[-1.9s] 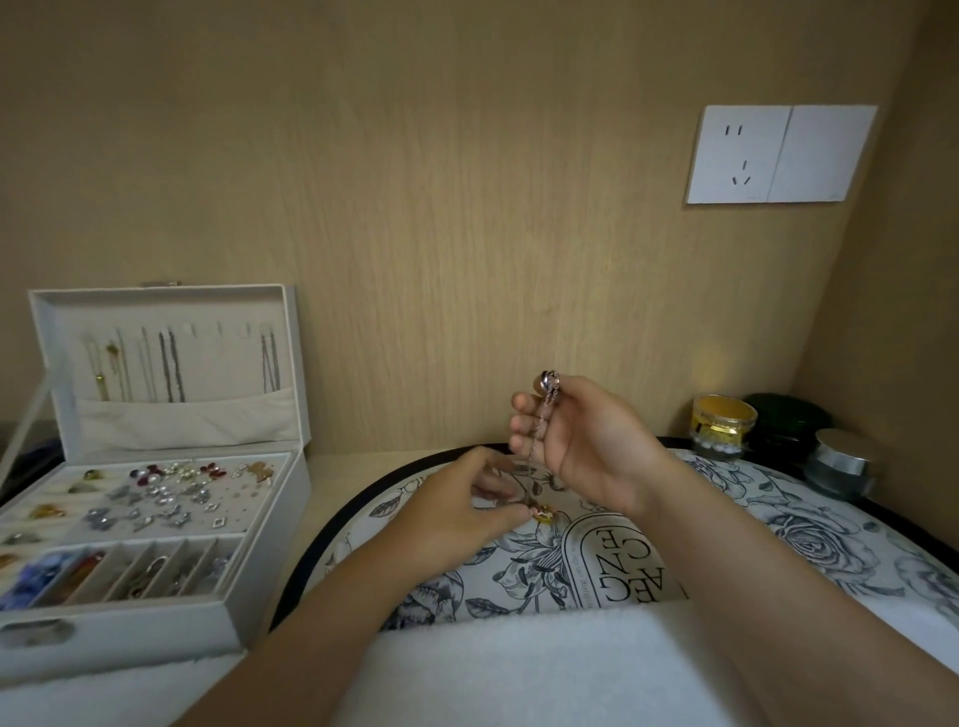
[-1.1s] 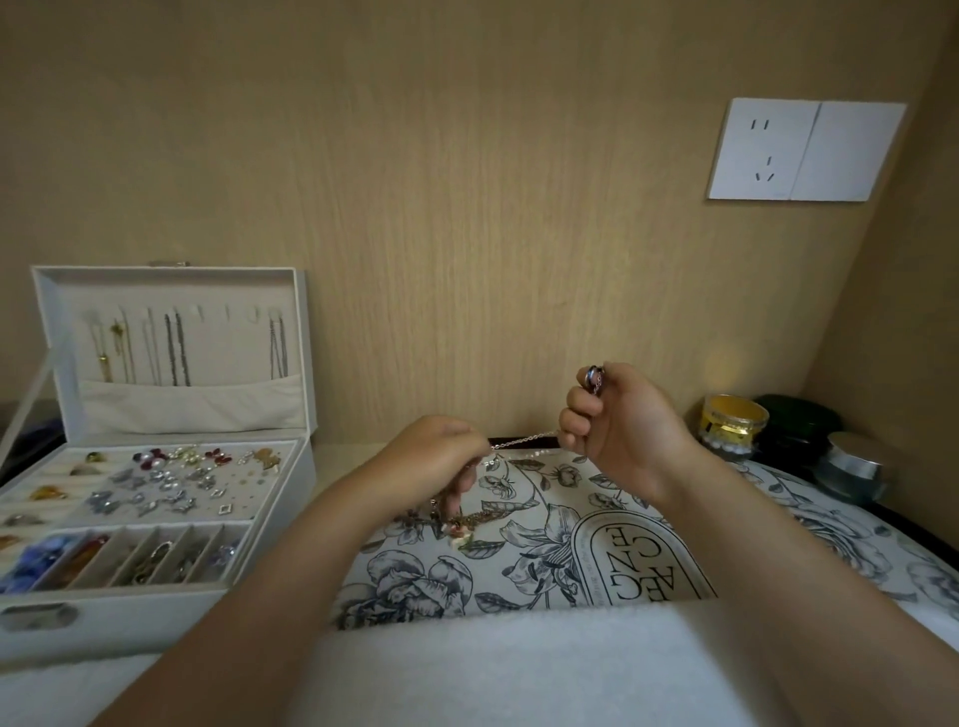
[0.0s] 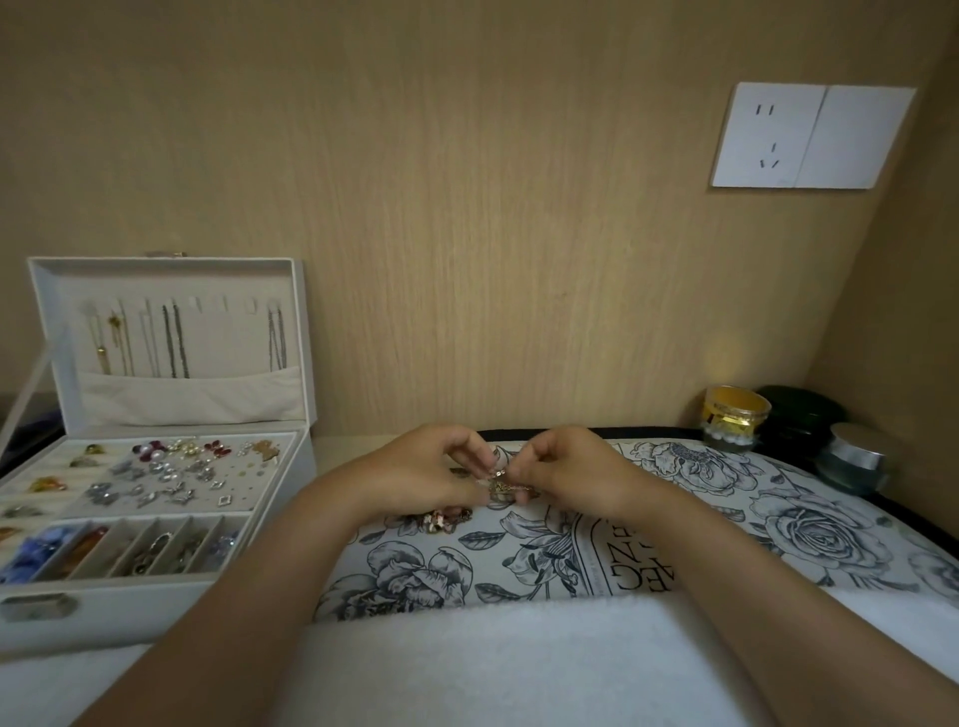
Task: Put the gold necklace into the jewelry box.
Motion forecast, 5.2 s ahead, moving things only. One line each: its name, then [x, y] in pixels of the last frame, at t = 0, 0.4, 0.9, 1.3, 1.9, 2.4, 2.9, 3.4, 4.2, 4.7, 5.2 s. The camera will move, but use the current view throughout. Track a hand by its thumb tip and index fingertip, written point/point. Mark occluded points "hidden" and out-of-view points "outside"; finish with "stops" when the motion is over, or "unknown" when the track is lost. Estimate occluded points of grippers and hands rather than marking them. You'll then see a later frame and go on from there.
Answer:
tangled gold necklaces with charms: [494, 492] [492, 476] [504, 478] [491, 450] [498, 473] [510, 442] [510, 477] [516, 481] [486, 454] [481, 475] [483, 481]
left hand: [487, 495]/[495, 469] [486, 457]/[484, 456] [499, 464]/[510, 464] [441, 429]/[437, 432] [492, 426]/[500, 430] [486, 458]/[498, 405] [485, 435]/[512, 426] [511, 455]/[518, 456] [430, 402]/[458, 422] [478, 458]/[472, 455] [484, 454]/[488, 473]
right hand: [509, 466]/[509, 483] [518, 428]/[514, 445] [537, 398]/[527, 408] [552, 406]/[540, 415] [526, 405]/[527, 424] [495, 466]/[503, 430] [505, 459]/[502, 445] [512, 459]/[511, 444] [529, 428]/[529, 435] [531, 443]/[531, 455] [552, 479]/[532, 477]

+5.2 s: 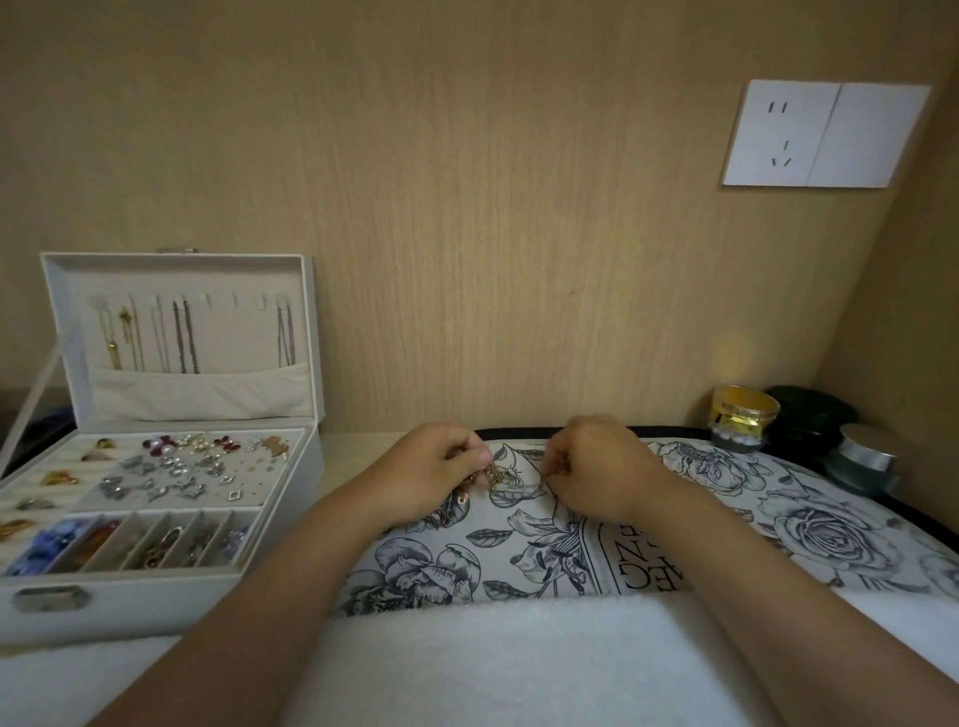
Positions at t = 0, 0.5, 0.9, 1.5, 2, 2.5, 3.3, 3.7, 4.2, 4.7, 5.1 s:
tangled gold necklaces with charms: [490, 478] [484, 472] [496, 472] [502, 470] [495, 467] [490, 475] [503, 472] [499, 475] [482, 483] [505, 467] [511, 466]
left hand: [492, 451]/[496, 470] [483, 432]/[489, 442] [483, 454]/[502, 455] [499, 460]/[497, 453] [475, 432]/[481, 466] [487, 441]/[495, 455] [507, 454]/[501, 454] [505, 450]/[500, 462] [471, 434]/[486, 452] [501, 460]/[502, 448] [501, 451]/[501, 456]
right hand: [559, 477]/[539, 474] [508, 457]/[501, 458] [515, 440]/[510, 453] [517, 434]/[522, 454] [513, 435]/[514, 458] [499, 467]/[499, 469] [513, 446]/[505, 456] [508, 447]/[508, 461] [499, 454]/[506, 478] [507, 434]/[507, 460] [515, 433]/[524, 465]

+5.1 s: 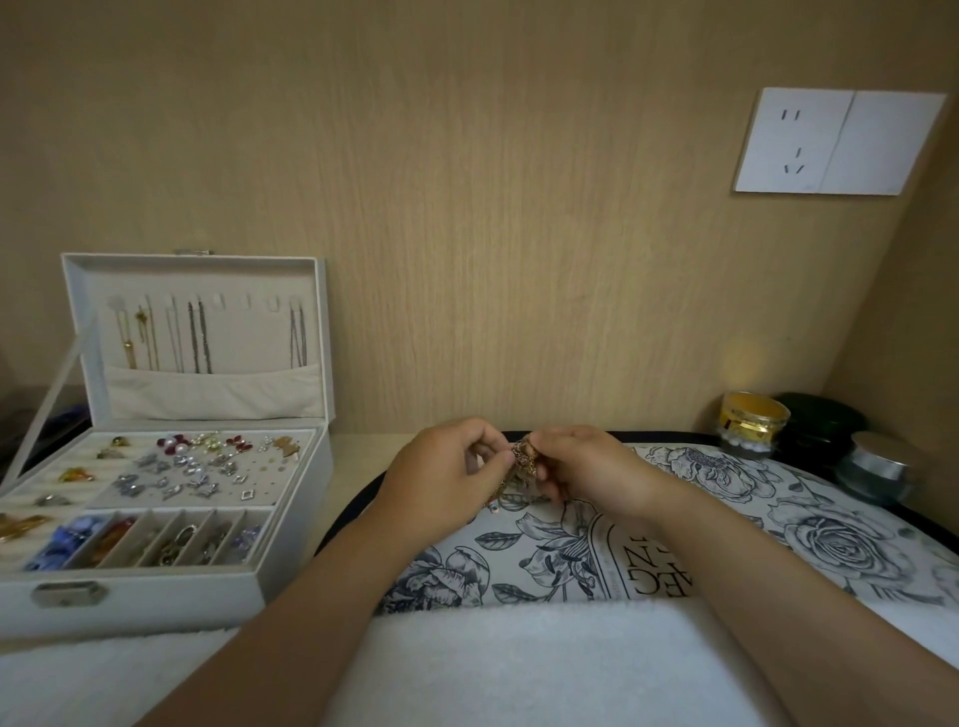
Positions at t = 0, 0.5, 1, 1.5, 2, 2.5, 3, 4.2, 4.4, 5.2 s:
left hand: [511, 455]/[511, 459] [501, 447]/[503, 451] [501, 452]/[495, 454] [501, 456]/[506, 452] [496, 437]/[505, 429] [500, 436]/[500, 440] [499, 436]/[512, 450] [525, 444]/[518, 463] [517, 437]/[515, 455] [512, 436]/[513, 454]
right hand: [525, 436]/[534, 469] [527, 432]/[522, 449] [527, 440]/[524, 470] [518, 435]/[513, 445] [507, 464]/[536, 483] [505, 440]/[524, 493] [526, 412]/[531, 436] [558, 415]/[550, 410] [549, 417]/[528, 405] [542, 422]/[553, 444]

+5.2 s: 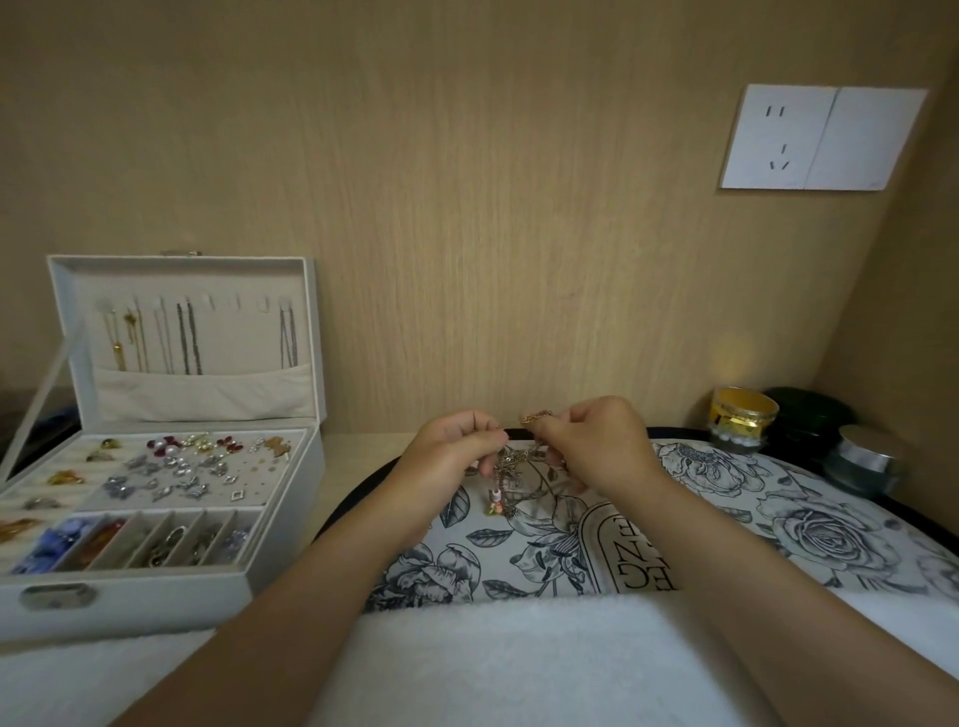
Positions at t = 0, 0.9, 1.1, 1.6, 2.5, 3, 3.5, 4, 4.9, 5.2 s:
tangled gold necklaces with charms: [505, 478] [477, 483] [470, 483] [466, 483] [476, 470] [437, 441] [454, 469] [478, 478] [507, 477] [507, 476]
silver necklace with ring pendant: hidden hidden [559, 469] [559, 469] [559, 469] [559, 469] [572, 467] [581, 465] [676, 480] [676, 480]
thin gold chain: hidden [513, 399] [507, 404] [498, 424] [542, 434] [460, 413] [459, 433] stops
left hand: [502, 434]/[502, 451] [478, 418]/[482, 428] [463, 411]/[469, 418] [442, 406]/[449, 417] [489, 477]/[487, 460] [433, 440]/[442, 456] [432, 449]/[456, 439] [459, 460]/[479, 448] [450, 460]/[484, 444] [452, 460]/[445, 441]
right hand: [533, 419]/[544, 441] [543, 385]/[559, 401] [552, 409]/[555, 403] [537, 407]/[560, 425] [560, 426]/[583, 449] [520, 401]/[517, 426] [473, 476]/[472, 470] [606, 466]/[605, 460] [560, 467]/[542, 454] [556, 467]/[527, 448]

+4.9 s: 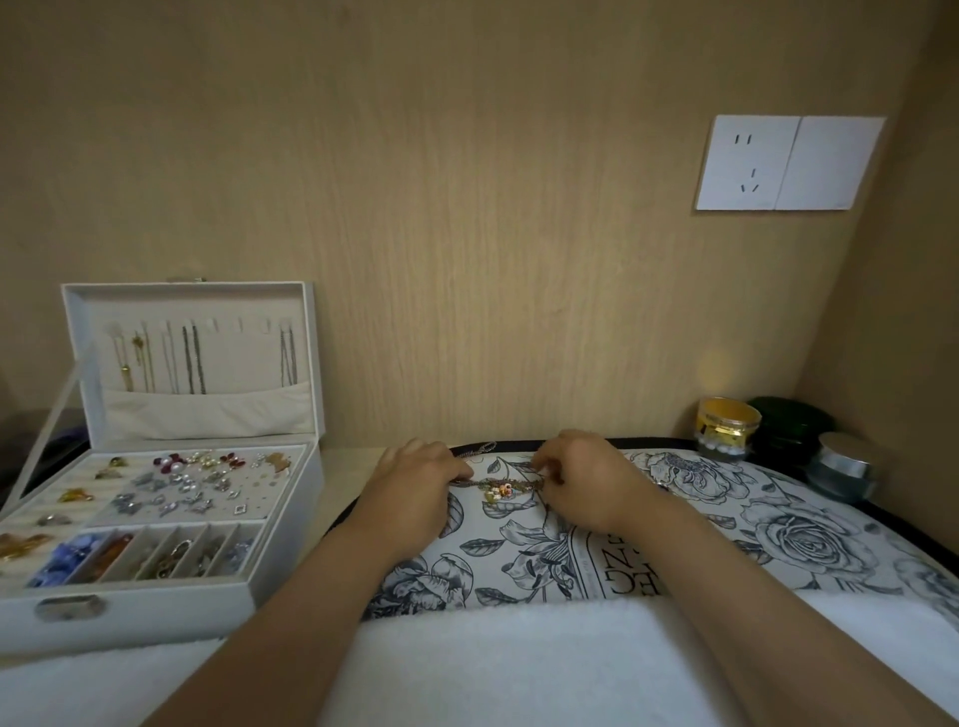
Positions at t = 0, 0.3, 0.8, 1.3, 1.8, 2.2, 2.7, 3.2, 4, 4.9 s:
tangled gold necklaces with charms: [501, 489] [500, 487] [502, 483] [527, 512] [518, 509] [529, 496] [504, 472] [515, 485] [495, 473] [495, 485]
left hand: [445, 472]/[478, 456] [447, 473]/[441, 454] [452, 476]/[473, 460] [484, 483]/[512, 484] [473, 477]/[507, 478] [526, 495]/[527, 505] [497, 454]/[516, 468] [499, 482]/[516, 480] [488, 465]/[506, 473] [472, 464]/[480, 479]
right hand: [552, 478]/[534, 466] [548, 478]/[520, 460] [519, 519]/[525, 524] [551, 489]/[529, 487] [506, 532]/[540, 525] [533, 469]/[530, 484] [528, 425]/[523, 444] [524, 434]/[527, 451] [498, 469]/[509, 465] [513, 445]/[509, 459]

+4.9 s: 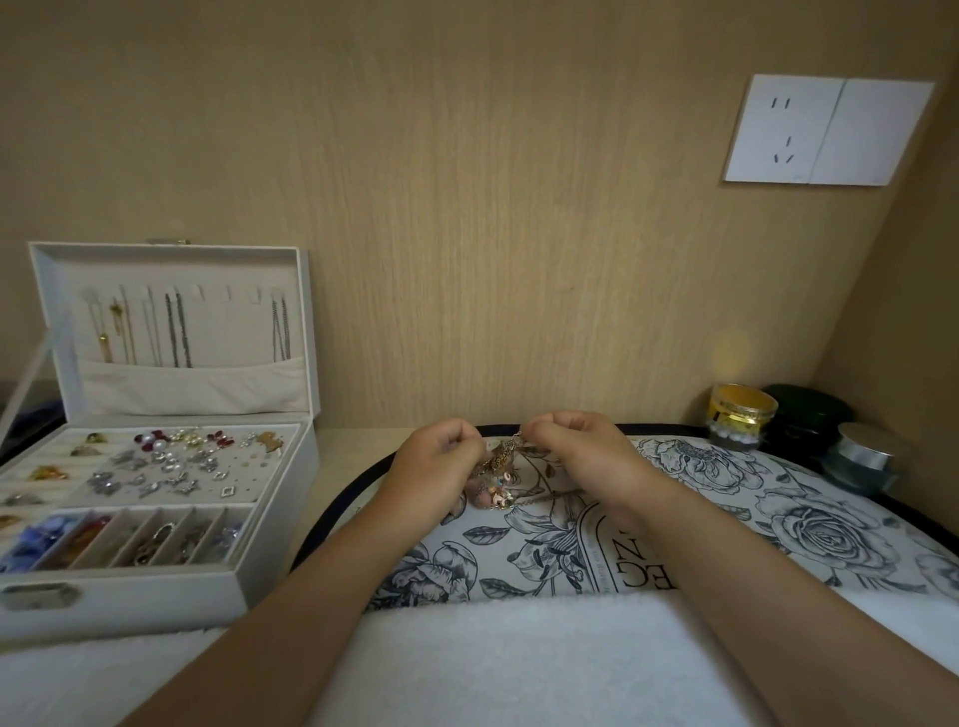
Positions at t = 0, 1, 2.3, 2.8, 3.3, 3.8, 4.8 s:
tangled gold necklaces with charms: [501, 471] [500, 489] [510, 497] [504, 503] [514, 468] [529, 446] [518, 441]
left hand: [477, 447]/[485, 464] [506, 454]/[506, 465] [503, 481]/[507, 480] [504, 480]/[507, 471] [510, 476]/[517, 466] [498, 453]/[514, 471] [496, 441]/[488, 454]
right hand: [521, 428]/[515, 443] [505, 469]/[515, 482] [516, 478]/[508, 486] [510, 493]/[512, 499] [521, 419]/[514, 429] [578, 390]/[561, 396] [546, 414]/[550, 418]

